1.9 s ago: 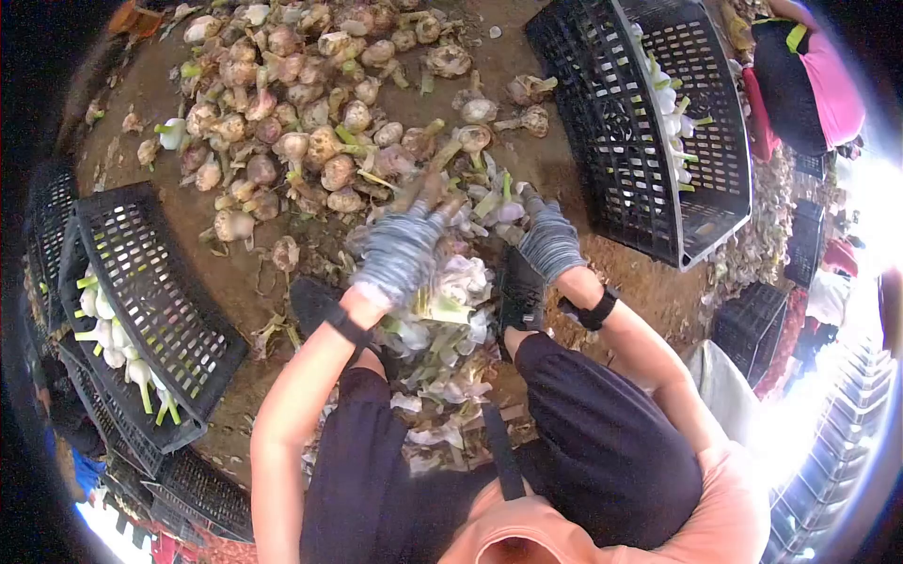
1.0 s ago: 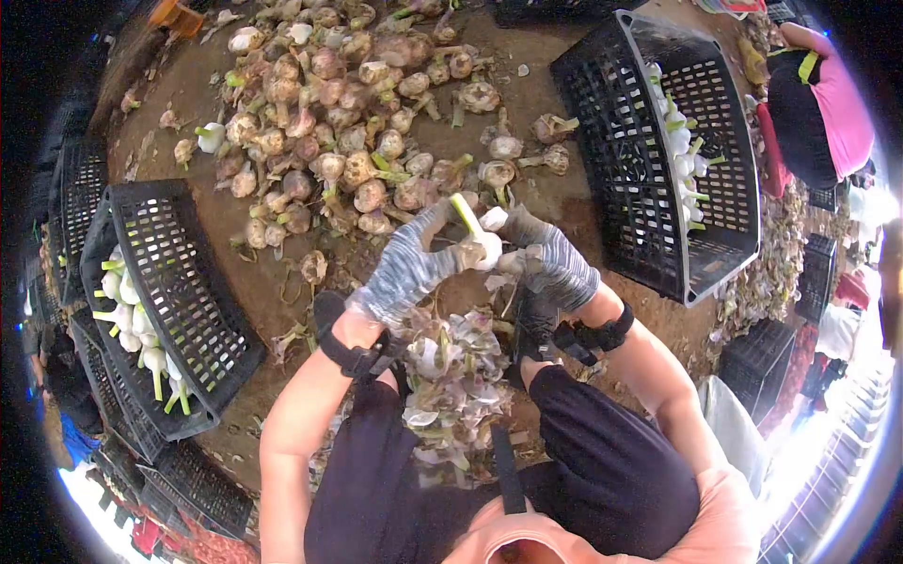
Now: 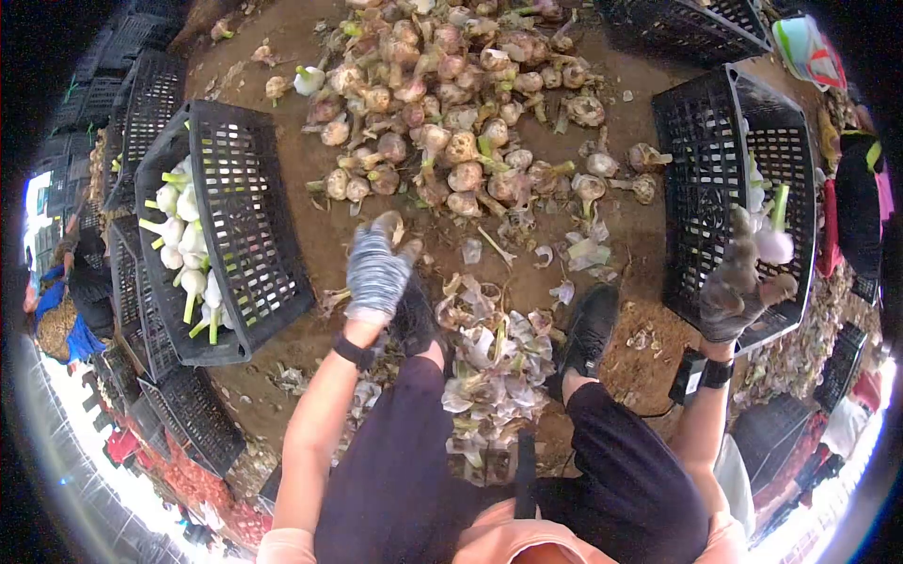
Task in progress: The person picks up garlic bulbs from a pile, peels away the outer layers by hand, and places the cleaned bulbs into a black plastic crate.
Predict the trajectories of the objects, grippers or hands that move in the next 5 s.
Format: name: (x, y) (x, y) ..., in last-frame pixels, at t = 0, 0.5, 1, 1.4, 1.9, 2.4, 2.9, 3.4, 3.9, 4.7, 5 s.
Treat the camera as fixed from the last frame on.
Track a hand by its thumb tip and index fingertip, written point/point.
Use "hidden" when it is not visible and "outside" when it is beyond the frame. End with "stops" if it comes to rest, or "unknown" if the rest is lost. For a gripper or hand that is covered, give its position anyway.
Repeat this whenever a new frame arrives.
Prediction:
garlic bulb with short stem: (394, 230) (516, 255) (553, 240) (561, 239) (566, 235) (558, 220) (533, 232) (543, 228) (545, 237) (556, 253) (554, 255)
left hand: (415, 244)/(394, 217) (504, 269)/(512, 235) (572, 279)/(553, 209) (576, 268)/(565, 217) (574, 251)/(585, 225) (587, 261)/(559, 183) (517, 192)/(543, 228) (555, 231)/(549, 208) (526, 214)/(536, 210) (544, 241)/(564, 222) (541, 235)/(553, 226)
right hand: (794, 280)/(737, 207) (558, 251)/(546, 238) (585, 227)/(575, 222) (588, 233)/(587, 221) (594, 229)/(589, 217) (581, 228)/(580, 213) (566, 259)/(564, 243) (574, 243)/(573, 223) (584, 330)/(572, 319) (575, 251)/(576, 236) (575, 261)/(576, 248)

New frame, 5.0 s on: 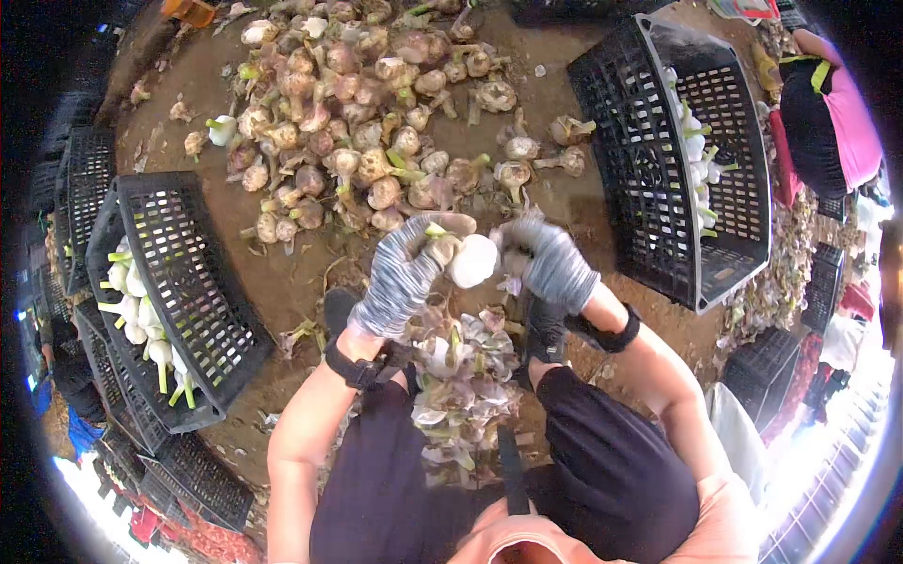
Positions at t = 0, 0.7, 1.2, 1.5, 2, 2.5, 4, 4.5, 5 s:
garlic bulb with short stem: (473, 259) (456, 242) (244, 278) hidden hidden hidden hidden hidden hidden
garlic bulb with thick green stem: (461, 173) (461, 173) (461, 173) (460, 173) (441, 220) (426, 240) (459, 241) (641, 201) hidden
large yellowish garlic bulb: (372, 164) (372, 164) (372, 164) (372, 164) (372, 164) (372, 164) (372, 164) (372, 164) (382, 186)
left hand: (453, 243)/(465, 230) (428, 236)/(431, 230) (224, 288)/(223, 273) (163, 306)/(130, 306) (466, 252)/(431, 189) (413, 208)/(448, 222) (428, 231)/(448, 224) (415, 197)/(405, 151) (407, 213)/(379, 155)
right hand: (502, 257)/(502, 243) (472, 253)/(472, 214) (477, 217)/(490, 202) (457, 173)/(479, 158) (464, 208)/(462, 219) (471, 252)/(466, 233) (479, 266)/(483, 246) (680, 212)/(622, 170) (495, 240)/(484, 224)

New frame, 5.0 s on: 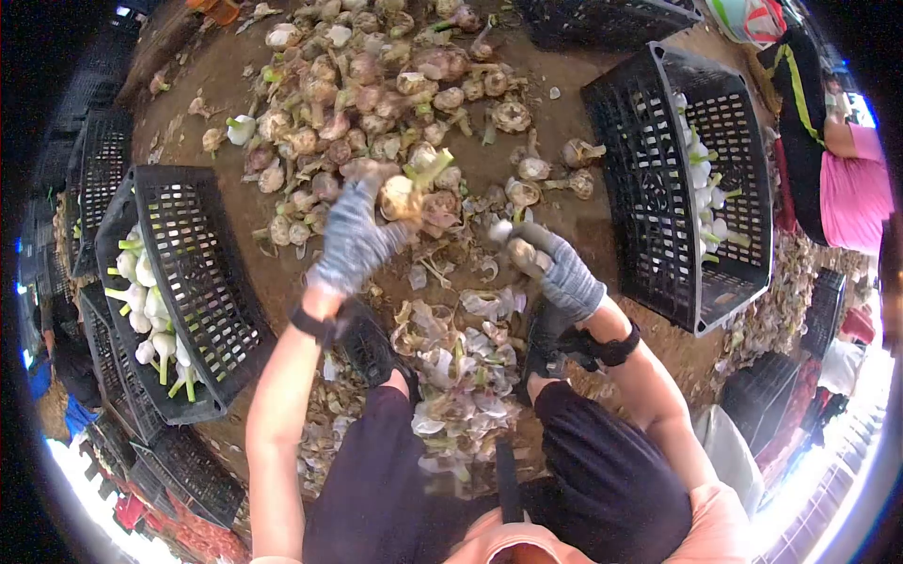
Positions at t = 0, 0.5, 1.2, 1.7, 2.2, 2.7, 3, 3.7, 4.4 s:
large yellowish garlic bulb: (399, 199) (465, 260) (448, 270) (466, 266) (457, 282) (475, 265) (475, 274) (461, 244) hidden
left hand: (422, 227)/(399, 169) (484, 296)/(462, 230) (447, 244)/(468, 284) (488, 270)/(474, 232) (446, 266)/(481, 286) (460, 247)/(453, 234) (458, 247)/(456, 240) (425, 229)/(447, 222) (382, 238)/(354, 214)
right hand: (505, 258)/(495, 242) (489, 248)/(484, 232) (492, 293)/(486, 270) (503, 261)/(495, 252) (500, 270)/(494, 259) (487, 294)/(485, 267) (499, 274)/(491, 261) (499, 288)/(493, 245) (502, 269)/(488, 254)

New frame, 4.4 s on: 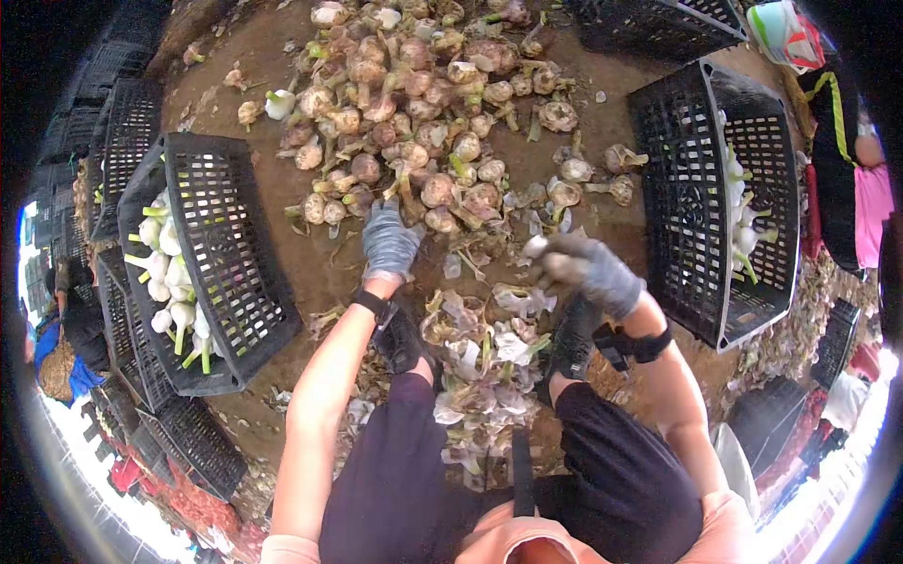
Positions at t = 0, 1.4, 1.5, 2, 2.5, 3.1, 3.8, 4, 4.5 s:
brownish garlic bulb with stem: hidden (519, 265) (520, 264) (523, 264) (500, 255) (509, 249) (528, 274) (512, 274) (494, 228)
left hand: (420, 225)/(394, 198) (532, 301)/(525, 241) (530, 298)/(518, 236) (524, 274)/(539, 237) (478, 228)/(516, 257) (482, 222)/(520, 249) (516, 259)/(513, 248) (512, 260)/(517, 237) (468, 223)/(483, 217)
right hand: (547, 268)/(532, 252) (548, 255)/(540, 247) (545, 251)/(534, 242) (550, 242)/(537, 235) (535, 265)/(535, 251) (530, 278)/(535, 255) (560, 234)/(550, 225) (541, 253)/(534, 243) (558, 287)/(560, 246)

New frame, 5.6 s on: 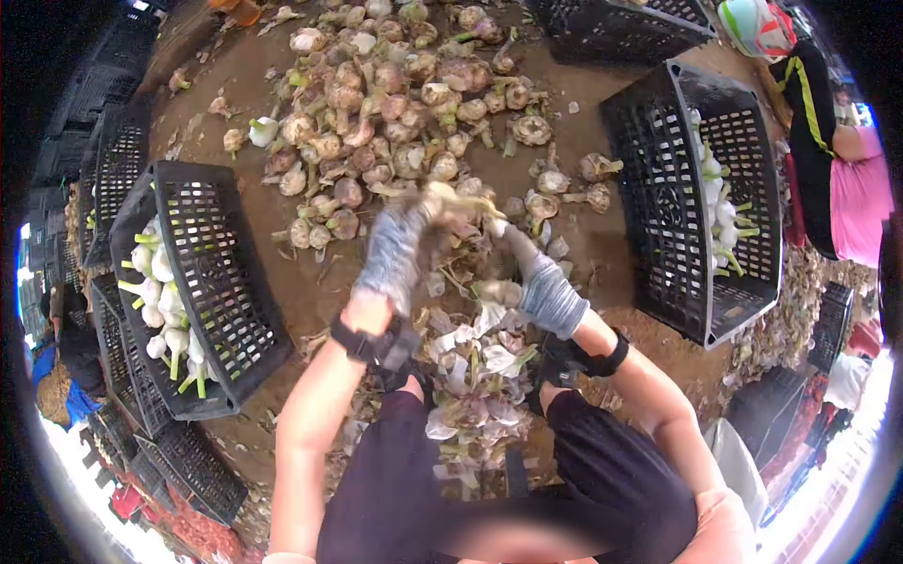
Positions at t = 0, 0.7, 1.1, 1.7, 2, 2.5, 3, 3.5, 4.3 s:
pale garlic bulb with long stem: (437, 200) (503, 260) (503, 262) (490, 262) (485, 270) (495, 260) (496, 257) (499, 258) (512, 261)
left hand: (443, 204)/(443, 196) (519, 293)/(496, 237) (517, 292)/(497, 238) (477, 245)/(495, 242) (476, 235)/(504, 266) (503, 257)/(493, 234) (473, 240)/(510, 254) (482, 254)/(482, 228) (485, 257)/(488, 243)
right hand: (485, 286)/(493, 231) (524, 246)/(518, 238) (532, 257)/(521, 242) (518, 271)/(515, 254) (514, 278)/(512, 264) (521, 265)/(521, 250) (532, 254)/(522, 237) (526, 269)/(524, 254) (517, 262)/(513, 232)

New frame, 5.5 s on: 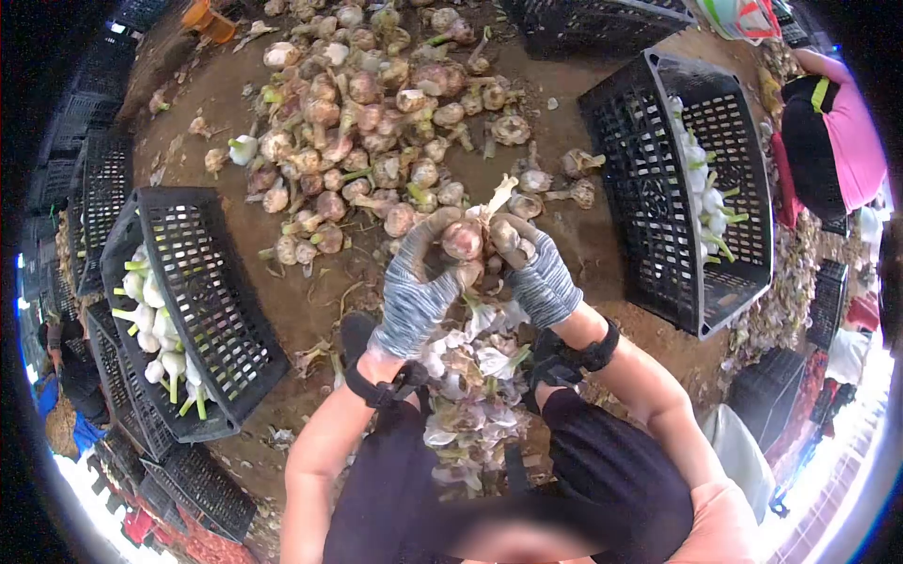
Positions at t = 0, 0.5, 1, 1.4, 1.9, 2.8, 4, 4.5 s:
purplish garlic bulb: (461, 240) (476, 251) (488, 254) (479, 245) (473, 252) (474, 270) (480, 290) (460, 279)
left hand: (476, 272)/(456, 217) (493, 276)/(473, 224) (482, 261)/(499, 245) (488, 263)/(474, 222) (451, 226)/(454, 222) (486, 275)/(475, 246) (468, 269)/(476, 258) (445, 265)/(459, 252)
right hand: (495, 231)/(481, 232) (501, 235)/(497, 222) (515, 242)/(509, 235) (503, 250)/(499, 242) (501, 266)/(496, 260) (520, 257)/(504, 242) (504, 260)/(498, 223) (511, 248)/(498, 253)

